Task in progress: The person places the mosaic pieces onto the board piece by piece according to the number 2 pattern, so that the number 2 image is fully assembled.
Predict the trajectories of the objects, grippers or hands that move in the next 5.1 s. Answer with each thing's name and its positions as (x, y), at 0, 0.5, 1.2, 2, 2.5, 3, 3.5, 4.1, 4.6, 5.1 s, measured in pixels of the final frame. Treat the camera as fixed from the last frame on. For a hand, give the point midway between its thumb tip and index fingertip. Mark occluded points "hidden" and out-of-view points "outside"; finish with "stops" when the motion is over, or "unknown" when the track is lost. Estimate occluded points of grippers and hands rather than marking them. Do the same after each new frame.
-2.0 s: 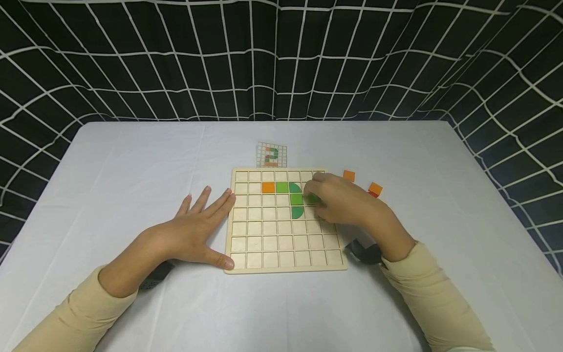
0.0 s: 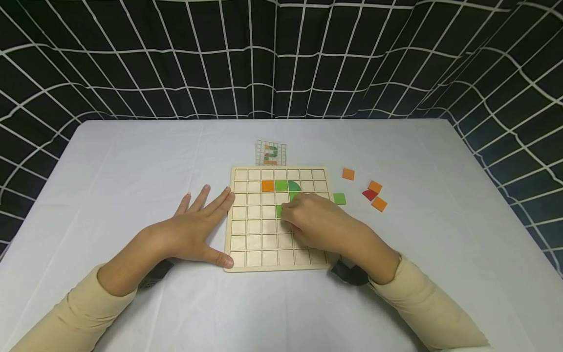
red quarter-circle tile: (369, 195) (363, 194) (355, 194) (345, 188) (334, 191) (318, 199) (305, 204) (283, 213) (270, 214) (268, 213)
right hand: (300, 225) (364, 197) (361, 192) (353, 193) (343, 195) (330, 203) (315, 207) (293, 216) (279, 218) (279, 222)

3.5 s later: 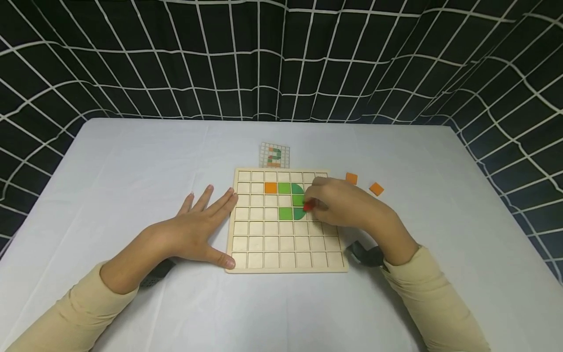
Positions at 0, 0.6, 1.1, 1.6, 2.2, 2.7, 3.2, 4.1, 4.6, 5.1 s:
red quarter-circle tile: (308, 206) (286, 215) (273, 216) stops
green square tile: (343, 203) (343, 203) (343, 203) (343, 203) (343, 203) (341, 200) (342, 202) (322, 217) (318, 221) (307, 224)
right hand: (318, 210) (297, 219) (283, 220) (282, 224) (343, 217) (354, 204) (355, 206) (328, 223) (322, 224) (314, 229)

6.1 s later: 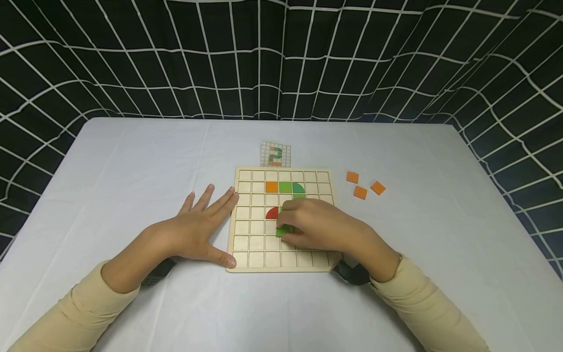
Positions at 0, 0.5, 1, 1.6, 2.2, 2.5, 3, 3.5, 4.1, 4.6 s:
orange square tile: (361, 193) (361, 193) (361, 193) (356, 192) (352, 191) (347, 191) (340, 199) (331, 208) (320, 222) (308, 235)
right hand: (288, 236) (282, 234) (296, 246) (362, 189) (362, 196) (354, 198) (349, 206) (340, 215) (328, 227) (316, 239)

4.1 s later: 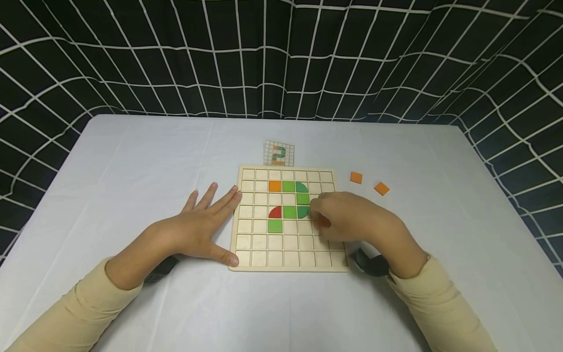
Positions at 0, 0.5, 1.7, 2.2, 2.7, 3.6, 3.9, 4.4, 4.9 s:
orange square tile: (323, 222) (311, 235) (276, 245) stops
orange square tile: (382, 189) (382, 189) (382, 189) (382, 189) (382, 189) hidden hidden (351, 195) (343, 204)
right hand: (331, 227) (319, 239) (284, 248) (280, 250) (322, 228) (363, 193) (363, 197) (362, 200) (358, 207)

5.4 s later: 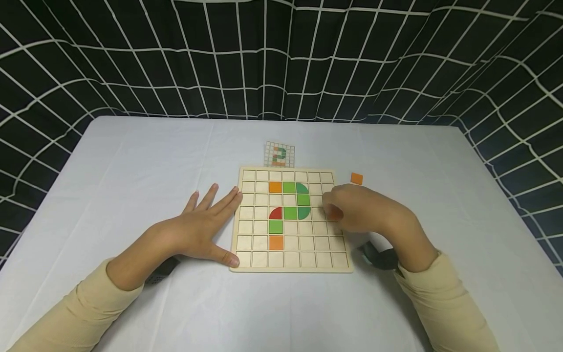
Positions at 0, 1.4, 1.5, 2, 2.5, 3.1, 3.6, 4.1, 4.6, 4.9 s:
orange square tile: (334, 213) (301, 244) (300, 244) (290, 244) stops
orange square tile: (356, 179) (356, 179) (356, 179) (356, 179) (356, 179) (355, 181) (355, 183) (355, 185) (349, 194) (347, 197)
right hand: (346, 218) (314, 245) (314, 245) (298, 248) (299, 259) (328, 202) (359, 185) (361, 191) (359, 201) (357, 204)

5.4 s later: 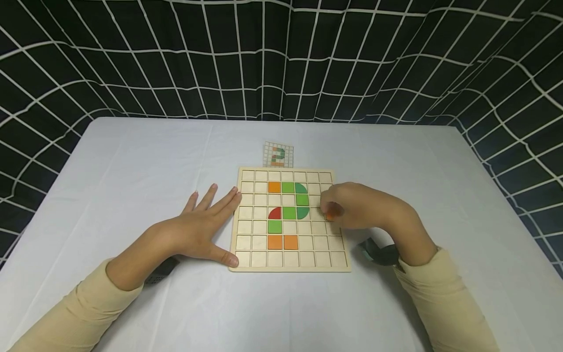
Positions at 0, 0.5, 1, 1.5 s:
orange square tile: (333, 212) (313, 237) (308, 244) hidden
right hand: (335, 220) (321, 241) (320, 243) (315, 252)

